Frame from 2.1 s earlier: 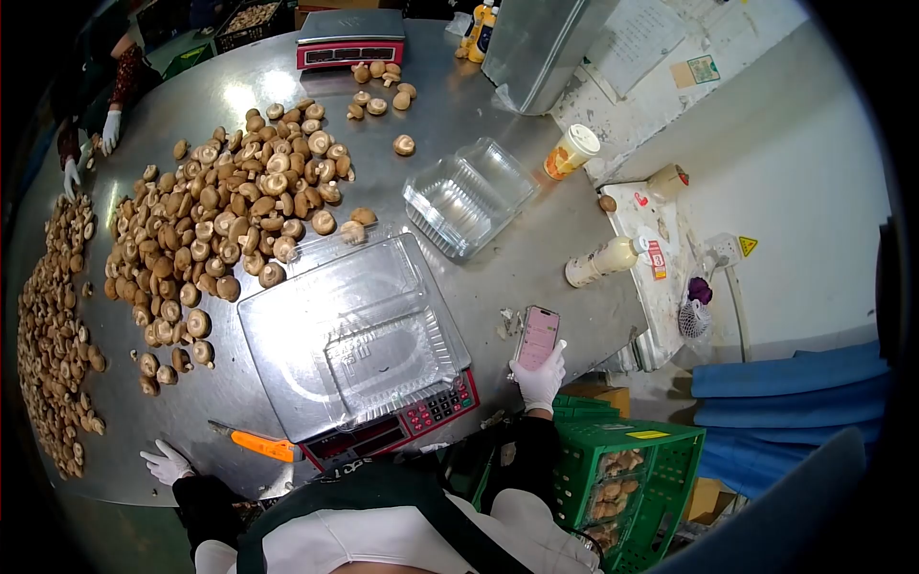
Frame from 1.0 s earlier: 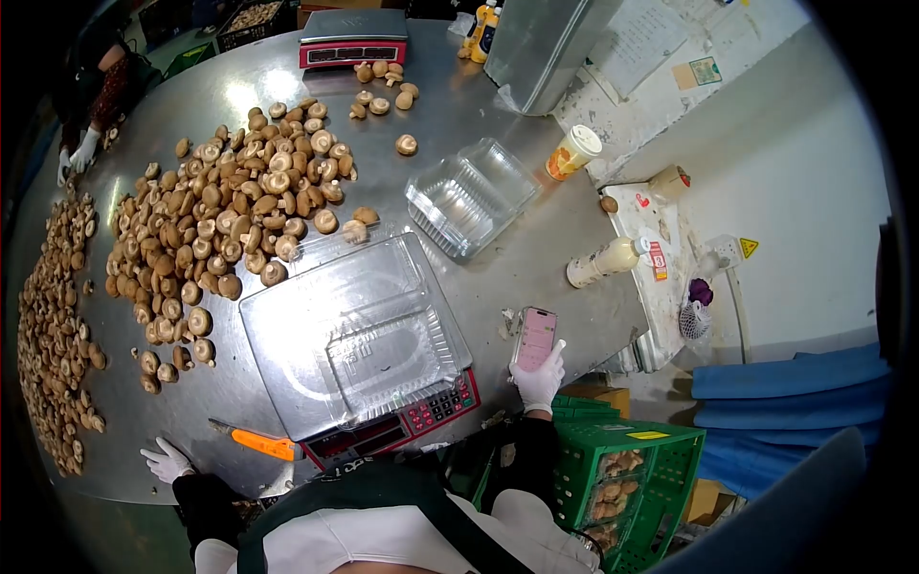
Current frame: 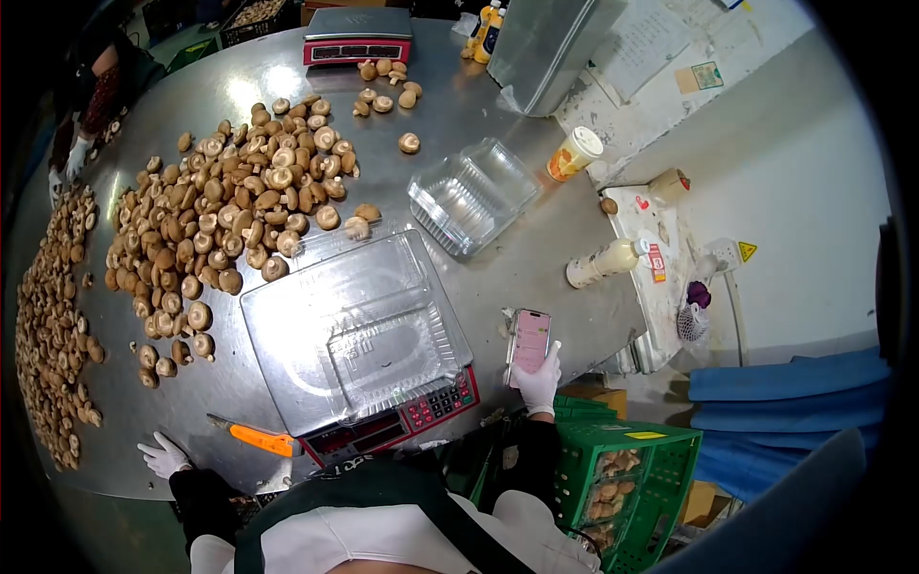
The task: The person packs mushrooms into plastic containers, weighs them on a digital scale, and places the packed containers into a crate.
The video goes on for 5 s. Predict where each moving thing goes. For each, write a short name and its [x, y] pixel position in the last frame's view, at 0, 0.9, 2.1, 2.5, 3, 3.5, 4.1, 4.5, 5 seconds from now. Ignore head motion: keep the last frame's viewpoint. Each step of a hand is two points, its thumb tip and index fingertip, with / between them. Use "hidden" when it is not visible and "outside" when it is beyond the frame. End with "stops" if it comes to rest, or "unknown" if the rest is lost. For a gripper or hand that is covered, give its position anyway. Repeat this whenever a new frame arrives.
right hand: [516, 366]/[560, 343] [531, 387]/[556, 357] [532, 381]/[555, 356] [534, 379]/[556, 355] [540, 345]/[562, 327] [539, 336]/[560, 321] [542, 352]/[554, 340] [528, 372]/[548, 355] [538, 361]/[546, 347]

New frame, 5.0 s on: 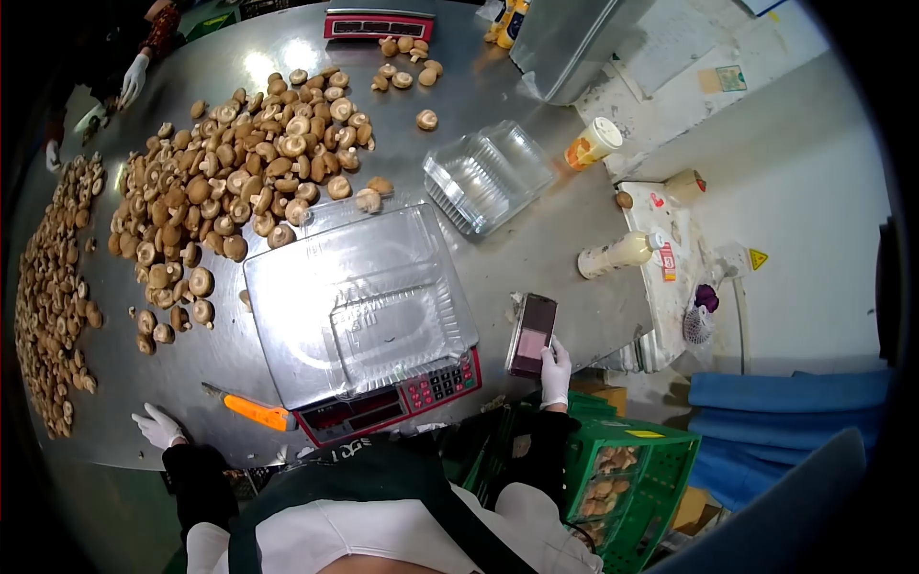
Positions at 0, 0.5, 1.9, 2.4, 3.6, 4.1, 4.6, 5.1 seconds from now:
smartphone: [533, 336] [533, 335] [533, 335] [533, 336] [514, 356] stops
left hand: [146, 403]/[132, 415] [167, 378]/[145, 379] unknown
right hand: [544, 349]/[553, 336] [544, 353]/[549, 337] [543, 353]/[550, 337] [543, 353]/[550, 337] [495, 311]/[501, 273] [191, 424]/[176, 391] [138, 301]/[135, 264] [138, 269]/[140, 251]

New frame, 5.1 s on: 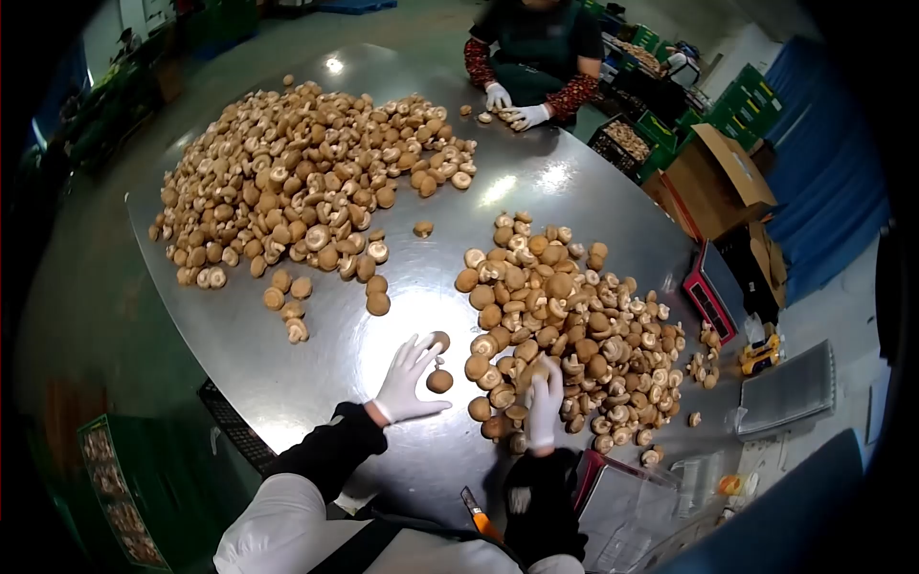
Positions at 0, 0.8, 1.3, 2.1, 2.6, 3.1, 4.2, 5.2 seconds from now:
handful of brown mushrooms: hidden hidden [485, 359] [475, 388] [472, 389] [510, 474] [625, 557] [642, 548]
left hand: [449, 405]/[440, 345] [276, 408]/[237, 371] [474, 353]/[491, 326] [469, 401]/[475, 377] [459, 431]/[473, 412] [480, 422]/[479, 413] [602, 565]/[633, 527] [464, 416]/[464, 396]
right hand: [529, 378]/[536, 361] [481, 378]/[512, 349] [471, 384]/[503, 349] [463, 417]/[484, 383] [476, 404]/[488, 376] [541, 484]/[521, 481] [661, 567]/[671, 556] [532, 446]/[549, 435]

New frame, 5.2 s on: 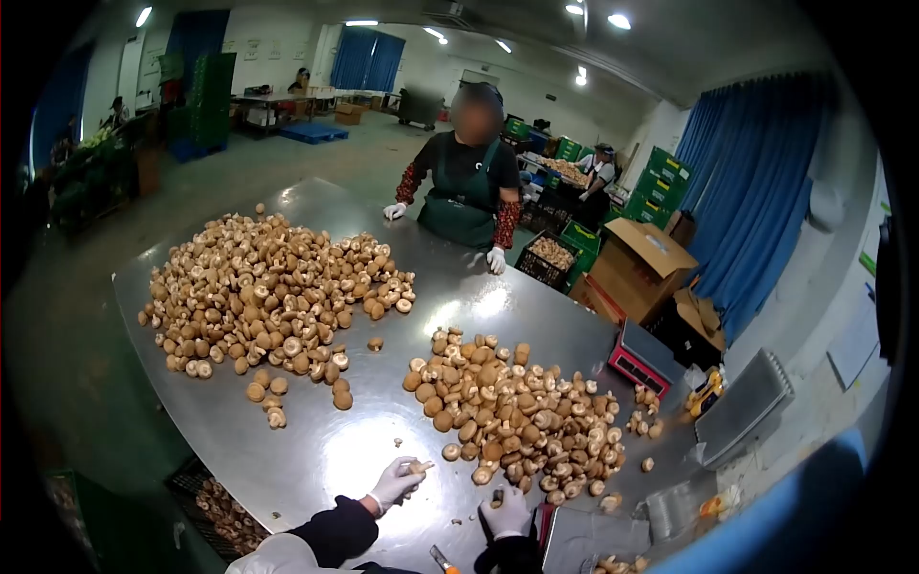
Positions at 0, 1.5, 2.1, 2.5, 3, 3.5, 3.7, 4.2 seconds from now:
clear plastic clamshell container: [617, 552] [621, 571] [614, 565] stops
handful of brown mushrooms: [620, 565] outside [607, 572] stops
few brown mushrooms: [416, 469] outside stops
left hand: [421, 478]/[419, 465] [611, 560]/[616, 541] outside/[611, 570] outside/[611, 573] [517, 523]/[512, 488] [607, 407]/[594, 360] [579, 510]/[583, 471] outside/[548, 554]
right hand: [486, 503]/[499, 491] outside/[656, 568] outside/[635, 553] outside/[625, 554] outside outside outside [655, 569]/[658, 557]

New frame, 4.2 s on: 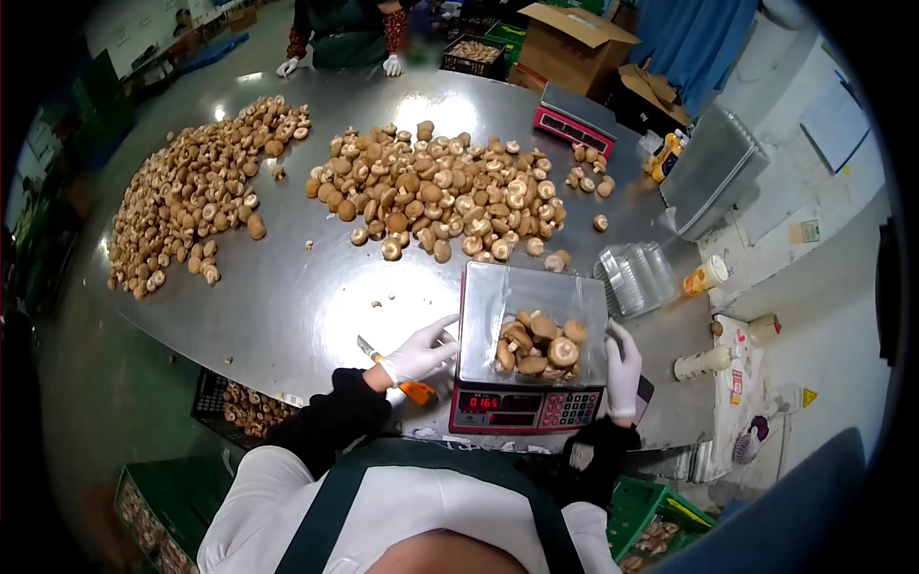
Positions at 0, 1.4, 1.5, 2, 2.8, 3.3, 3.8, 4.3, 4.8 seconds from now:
clear plastic clamshell container: [543, 337] [458, 314] [448, 314] [424, 323] [448, 389] [490, 422] [638, 531] outside hidden
handful of brown mushrooms: [540, 346] [456, 312] [446, 312] [424, 323] [451, 387] [491, 417] [637, 532] outside hidden
few brown mushrooms: [563, 350] [481, 325] [472, 323] [450, 333] [490, 420] [519, 450] [642, 542] hidden hidden
left hand: [457, 347]/[458, 317] [398, 352]/[394, 341] [388, 353]/[384, 342] [372, 366]/[365, 352] [409, 348]/[411, 327] [465, 397]/[479, 362] [501, 488]/[544, 452] [516, 393]/[534, 370] [487, 372]/[495, 349]
right hand: [611, 341]/[612, 325] [508, 360]/[511, 357] [500, 355]/[503, 354] [482, 361]/[480, 367] [526, 377]/[534, 366] [567, 426]/[577, 405] [626, 564]/[648, 539] outside outside

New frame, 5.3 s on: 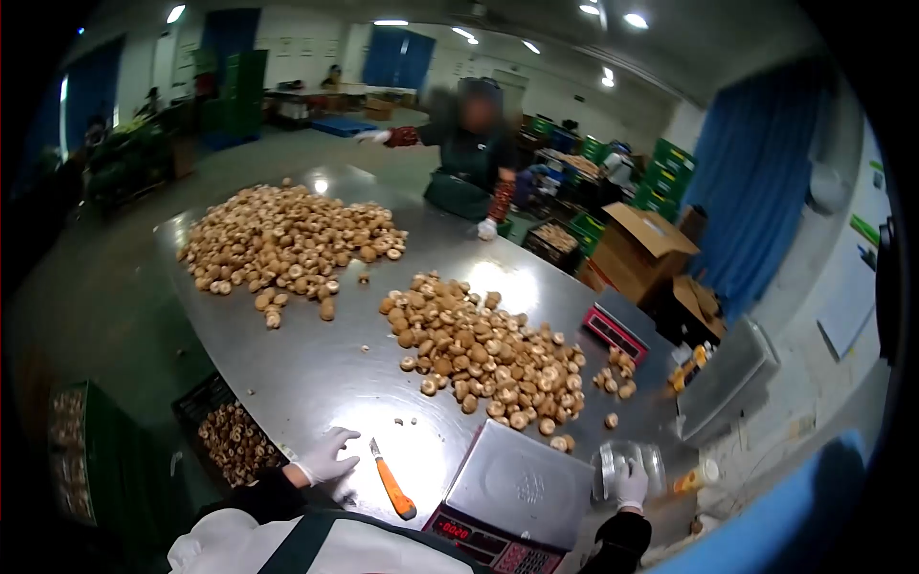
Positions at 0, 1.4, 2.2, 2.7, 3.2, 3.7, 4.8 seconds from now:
clear plastic clamshell container: [632, 468] [655, 458] [535, 497] stops
handful of brown mushrooms: hidden hidden [430, 363] [437, 359] [427, 364] [419, 367] [548, 503]
left hand: [359, 461]/[359, 437] [353, 475]/[351, 457] [395, 386]/[401, 351] [428, 375]/[440, 335] [416, 377]/[439, 354] [405, 384]/[427, 364] [520, 510]/[543, 486]
right hand: [625, 464]/[628, 461] [652, 479]/[655, 474] [419, 418]/[445, 403] [431, 379]/[471, 361] [419, 381]/[447, 355] [406, 380]/[440, 362] [601, 552]/[610, 544]

